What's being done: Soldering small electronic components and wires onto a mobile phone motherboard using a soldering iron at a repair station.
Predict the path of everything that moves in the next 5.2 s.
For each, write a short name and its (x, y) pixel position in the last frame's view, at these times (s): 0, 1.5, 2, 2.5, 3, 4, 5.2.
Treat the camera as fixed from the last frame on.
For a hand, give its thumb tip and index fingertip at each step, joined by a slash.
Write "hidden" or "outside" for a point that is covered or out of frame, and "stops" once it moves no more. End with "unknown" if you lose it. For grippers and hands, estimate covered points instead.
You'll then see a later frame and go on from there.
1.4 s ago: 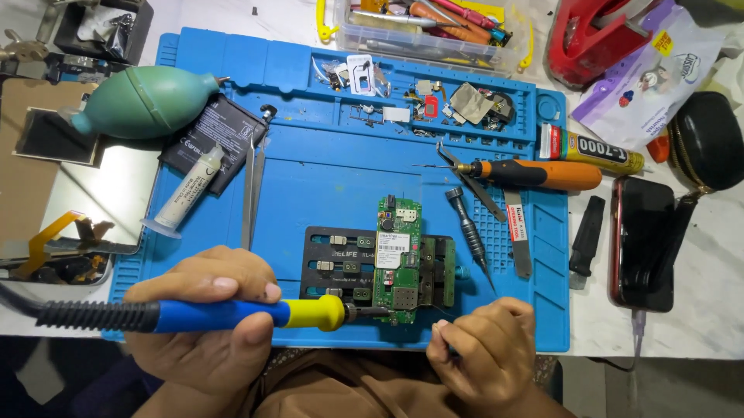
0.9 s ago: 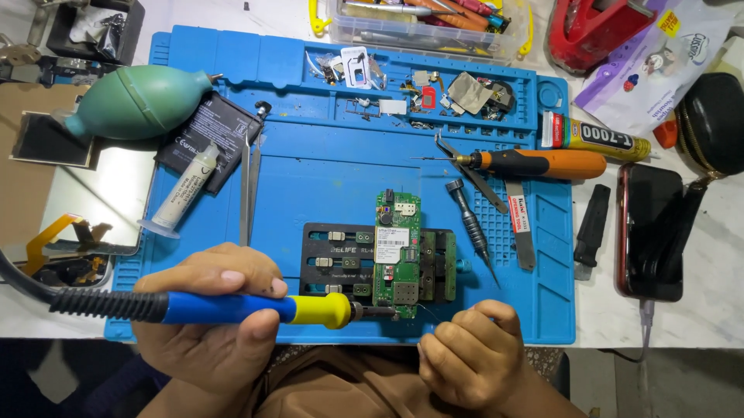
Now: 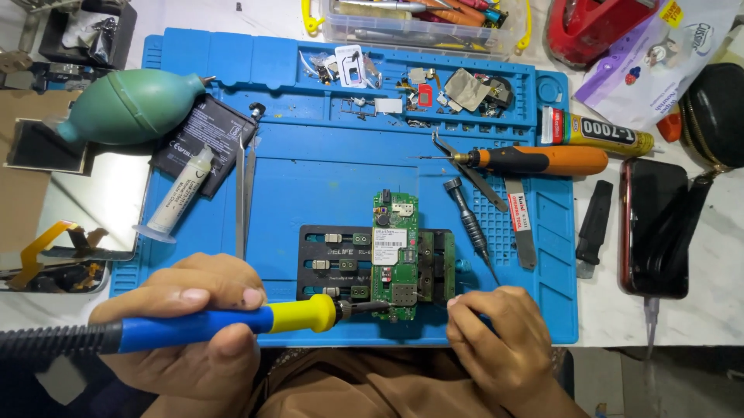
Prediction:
blue and yellow soldering iron: (203, 326) (260, 290) (261, 295) (260, 299) (261, 299) (258, 303) (249, 305)
thin solder wire: (437, 304) (462, 307) stops
left hand: (238, 324)/(188, 297) (297, 297)/(255, 264) (294, 299)/(254, 269) (296, 301)/(256, 270) (298, 302)/(258, 271) (295, 301)/(257, 273) (288, 302)/(247, 276)
right hand: (451, 315)/(451, 308) (417, 346)/(423, 353) (421, 346)/(425, 353) (428, 347)/(424, 353) (422, 346)/(425, 353) (419, 342)/(423, 349) (420, 344)/(420, 348)

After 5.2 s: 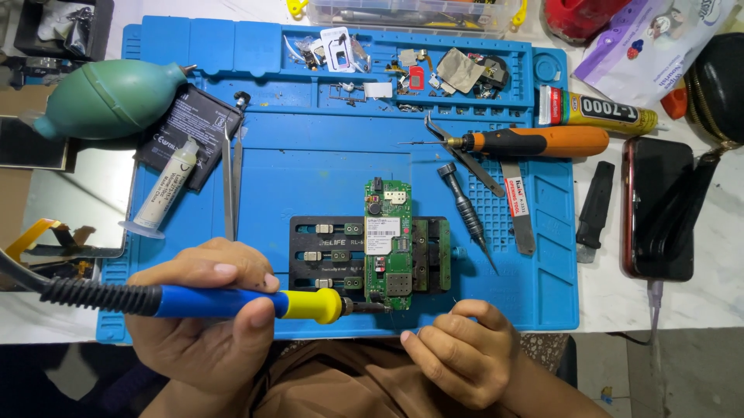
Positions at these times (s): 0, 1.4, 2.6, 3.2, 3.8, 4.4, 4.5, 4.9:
blue and yellow soldering iron: (223, 303) (226, 302) (209, 305) (219, 305) (211, 312) (208, 299) (204, 299) (198, 310)
smartphone in a red case: (659, 209) (659, 209) (659, 209) (667, 213) (670, 215) (672, 214) (671, 212) (651, 224)
thin solder wire: (453, 301) (455, 299) hidden (488, 307) stops
left hand: (265, 298)/(222, 273) (263, 300)/(221, 274) (249, 281)/(210, 262) (255, 294)/(219, 272) (247, 300)/(209, 276) (235, 292)/(212, 263) (224, 315)/(212, 270) (231, 296)/(194, 274)
right hand: (410, 336)/(411, 340) (413, 339)/(410, 341) (525, 319)/(527, 293) (637, 216)/(704, 185) (648, 226)/(711, 181) (636, 231)/(712, 187) (636, 217)/(699, 188) (659, 280)/(719, 200)

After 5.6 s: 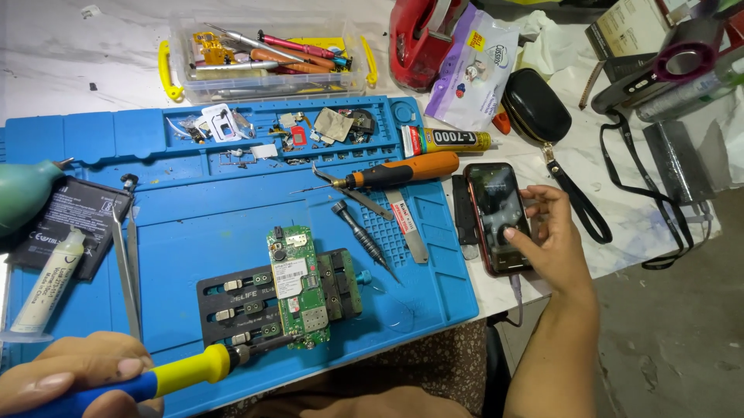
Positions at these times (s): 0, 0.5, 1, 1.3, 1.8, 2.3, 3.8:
left hand: (162, 367)/(133, 360) (160, 397)/(131, 362) (139, 377)/(77, 361) (126, 381)/(71, 363) (144, 389)/(78, 360) (142, 385)/(78, 359) (134, 383)/(148, 364)
right hand: (509, 233)/(530, 191) (511, 231)/(536, 193) (521, 228)/(539, 195) (532, 218)/(547, 195) (537, 215)/(517, 204) (532, 219)/(506, 201) (546, 194)/(512, 174)

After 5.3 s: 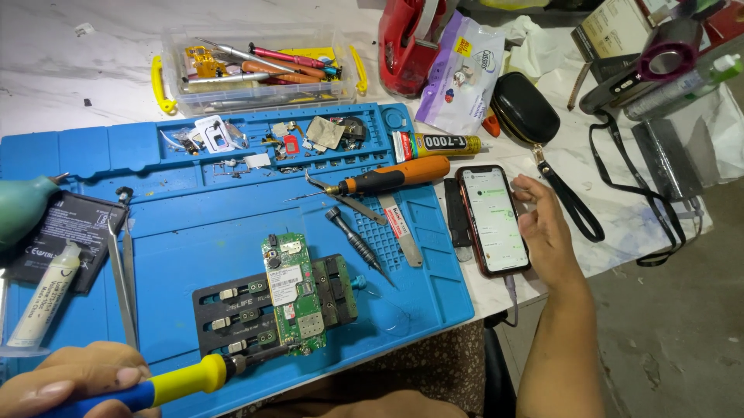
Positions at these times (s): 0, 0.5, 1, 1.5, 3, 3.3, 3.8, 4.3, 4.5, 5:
blue and yellow soldering iron: (95, 402) (91, 400) (87, 400) outside (79, 409) (90, 401) (107, 382) (112, 379) (111, 379) (105, 384)
left hand: (131, 391)/(137, 364) (119, 378)/(139, 371) (112, 387)/(136, 367) (105, 398)/(52, 388) (119, 392)/(74, 378) (128, 385)/(85, 371) (149, 366)/(103, 360) (157, 364)/(114, 352) (154, 364)/(109, 353) (147, 366)/(100, 358)
right hand: (527, 215)/(520, 179) (508, 235)/(522, 187) (511, 250)/(531, 191) (450, 280)/(451, 275) (294, 381)/(308, 387) (293, 378)/(307, 382) (298, 376)/(309, 381) stops

